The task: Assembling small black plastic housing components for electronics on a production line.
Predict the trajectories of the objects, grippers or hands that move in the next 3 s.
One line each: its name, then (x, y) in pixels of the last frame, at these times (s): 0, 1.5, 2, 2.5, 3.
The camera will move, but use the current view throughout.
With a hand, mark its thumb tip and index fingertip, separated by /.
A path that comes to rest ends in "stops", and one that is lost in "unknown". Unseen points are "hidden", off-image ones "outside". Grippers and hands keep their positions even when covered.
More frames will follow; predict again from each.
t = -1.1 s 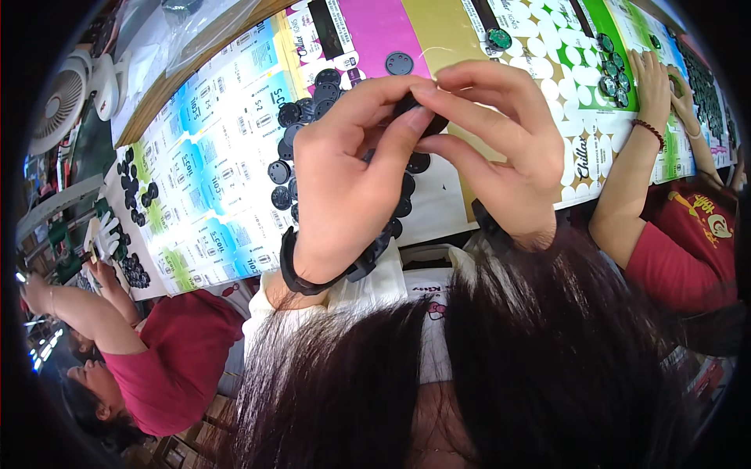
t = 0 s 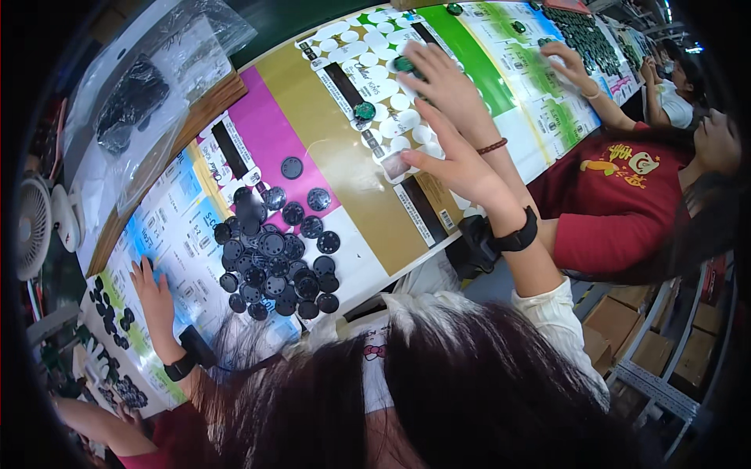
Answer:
round black plastic cover: (291, 168) (297, 200) (342, 158) (321, 164) (313, 183)
black housing with green circuit board: hidden hidden (294, 125) (303, 163) (299, 176)
left hand: (157, 274)/(143, 253) (277, 143)/(263, 127) (297, 119)/(286, 107) (305, 173)/(311, 146) (305, 182)/(305, 147)
right hand: (405, 157)/(415, 105) (315, 189)/(304, 182) (365, 151)/(352, 135) (343, 159)/(331, 131) (337, 202)/(309, 155)

